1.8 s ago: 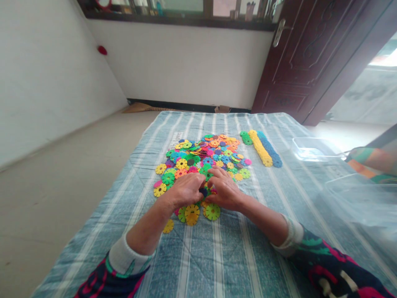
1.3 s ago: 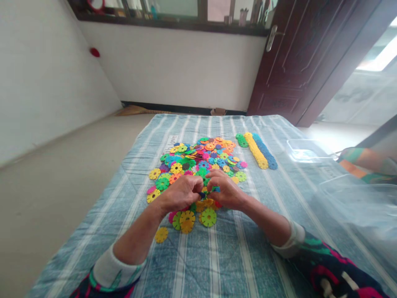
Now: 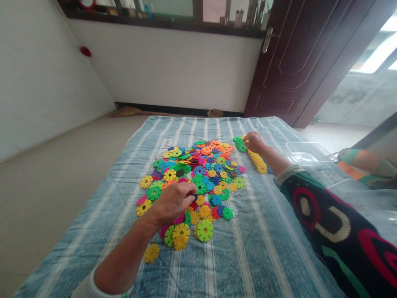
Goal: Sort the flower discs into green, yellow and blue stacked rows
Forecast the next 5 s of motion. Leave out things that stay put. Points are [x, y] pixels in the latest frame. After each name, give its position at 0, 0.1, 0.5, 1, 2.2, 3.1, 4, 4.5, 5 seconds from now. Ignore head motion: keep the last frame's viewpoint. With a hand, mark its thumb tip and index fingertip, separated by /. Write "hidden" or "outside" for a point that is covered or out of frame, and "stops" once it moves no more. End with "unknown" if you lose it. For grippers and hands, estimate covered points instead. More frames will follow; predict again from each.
green flower disc: [218, 190] [218, 190] [218, 190] [215, 195] [244, 147] hidden [244, 149] [244, 149] hidden
left hand: [191, 197]/[191, 203] [191, 198]/[191, 203] [191, 193]/[191, 198] [200, 193]/[196, 189] [199, 187]/[199, 188] [190, 184]/[191, 184] [196, 190]/[196, 184] [198, 187]/[195, 186] [193, 187]/[197, 180]
right hand: [247, 143]/[244, 144] [245, 144]/[242, 146] [218, 175]/[218, 179] [215, 187]/[215, 193] [247, 148]/[245, 151] [240, 150]/[239, 155] [223, 196]/[223, 199] [229, 179]/[228, 187] [248, 145]/[247, 151]

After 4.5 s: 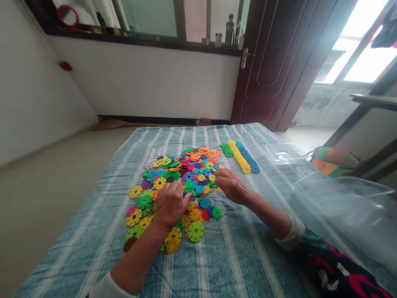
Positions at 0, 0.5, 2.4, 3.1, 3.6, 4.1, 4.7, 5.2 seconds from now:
green flower disc: hidden hidden [196, 186] [230, 154] stops
left hand: [189, 193]/[185, 193] [184, 193]/[187, 186] [194, 191]/[196, 188] [183, 188]/[185, 188] [176, 193]/[176, 197] [179, 207]/[176, 212] [200, 207]/[204, 206] [195, 203]/[198, 204]
right hand: [217, 182]/[217, 190] [234, 150]/[233, 156] [198, 185]/[198, 190] [232, 151]/[233, 156] [228, 158]/[226, 158] [210, 205]/[210, 206] [204, 208]/[205, 203] [204, 200]/[204, 202]

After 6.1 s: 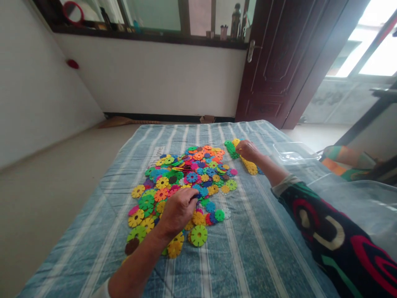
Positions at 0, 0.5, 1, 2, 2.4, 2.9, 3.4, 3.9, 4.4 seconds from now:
green flower disc: hidden hidden hidden hidden hidden hidden [178, 225] [182, 217] [236, 155]
left hand: [195, 199]/[200, 196] [193, 198]/[198, 195] [190, 198]/[192, 199] [178, 243]/[178, 228] [175, 239]/[183, 226] [176, 241]/[185, 223] [176, 242]/[180, 225] [178, 238]/[180, 224] [169, 224]/[171, 218]
right hand: [238, 151]/[238, 155] [235, 156]/[231, 153] [220, 175]/[218, 176] [189, 224]/[188, 224] [184, 228]/[185, 225] [192, 214]/[193, 217] [182, 230]/[186, 226] [189, 214]/[187, 218] [236, 151]/[234, 153]

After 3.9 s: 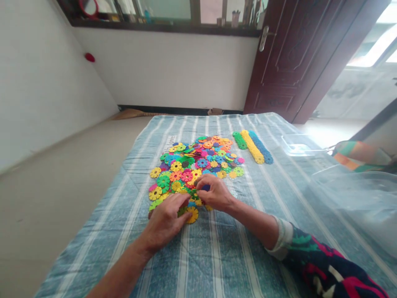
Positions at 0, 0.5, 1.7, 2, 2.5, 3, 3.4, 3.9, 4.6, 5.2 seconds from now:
green flower disc: [194, 192] [242, 144] [242, 148] [242, 148] [242, 148] [242, 148] [242, 148] hidden hidden hidden
green flower disc: hidden hidden hidden hidden hidden [188, 189] [197, 176] [243, 145] stops
left hand: [189, 211]/[191, 201] [182, 199]/[183, 194] [184, 202]/[184, 196] [183, 204]/[184, 199] [184, 203]/[185, 202] [183, 202]/[186, 192] [184, 200]/[186, 195] stops
right hand: [199, 192]/[197, 195] [243, 141]/[240, 142] [203, 183]/[201, 187] [188, 198]/[188, 197] [189, 200]/[192, 198] [191, 193]/[193, 194] [199, 176]/[201, 178] [241, 143]/[243, 144] [245, 143]/[244, 144] [234, 154]/[233, 156]

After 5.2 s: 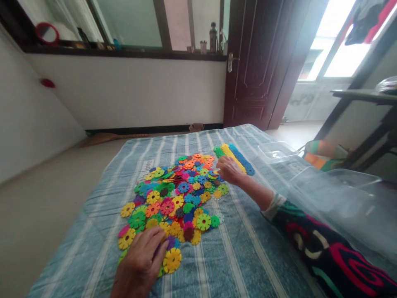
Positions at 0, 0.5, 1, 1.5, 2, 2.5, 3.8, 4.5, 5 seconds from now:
green flower disc: hidden hidden hidden hidden hidden [176, 217] [228, 162] [226, 165] [226, 165]
left hand: [167, 240]/[168, 236] [170, 242]/[173, 235] [175, 248]/[180, 242] [166, 246]/[174, 241] [157, 224]/[154, 224] [173, 216]/[174, 220] [131, 221]/[126, 227] [136, 229]/[128, 236] [139, 222]/[125, 229]
right hand: [219, 172]/[218, 174] [212, 213]/[212, 212] [212, 217]/[212, 220] [213, 219]/[214, 224] [212, 218]/[215, 224] [206, 216]/[204, 218] [230, 159]/[230, 162] [213, 208]/[215, 217] [209, 209]/[210, 216]

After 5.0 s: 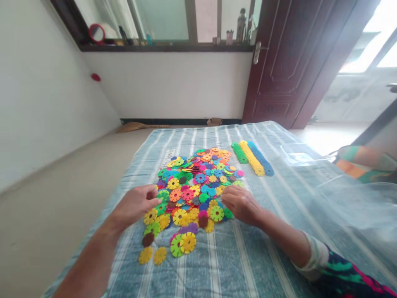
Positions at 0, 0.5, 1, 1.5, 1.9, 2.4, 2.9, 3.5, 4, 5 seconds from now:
green flower disc: [161, 197] [208, 207] [232, 174] [246, 158] [245, 163] [245, 163] [245, 163] [245, 163] [245, 163] hidden
green flower disc: hidden hidden hidden hidden hidden hidden hidden [193, 205] [215, 196] [242, 160]
left hand: [162, 200]/[150, 203] [202, 211]/[197, 218] [194, 202]/[188, 213] [182, 196]/[178, 203] [172, 193]/[168, 199] [155, 210]/[152, 212] [164, 213]/[157, 213] [187, 206]/[179, 216] [202, 204]/[200, 212] [193, 199]/[193, 205]
right hand: [223, 200]/[223, 207] [212, 209]/[208, 210] [231, 178]/[229, 183] [248, 156]/[247, 161] [249, 156]/[247, 159] [227, 196]/[227, 203] [226, 199]/[227, 207] [208, 211]/[206, 210] [219, 192]/[219, 199] [242, 162]/[242, 168]

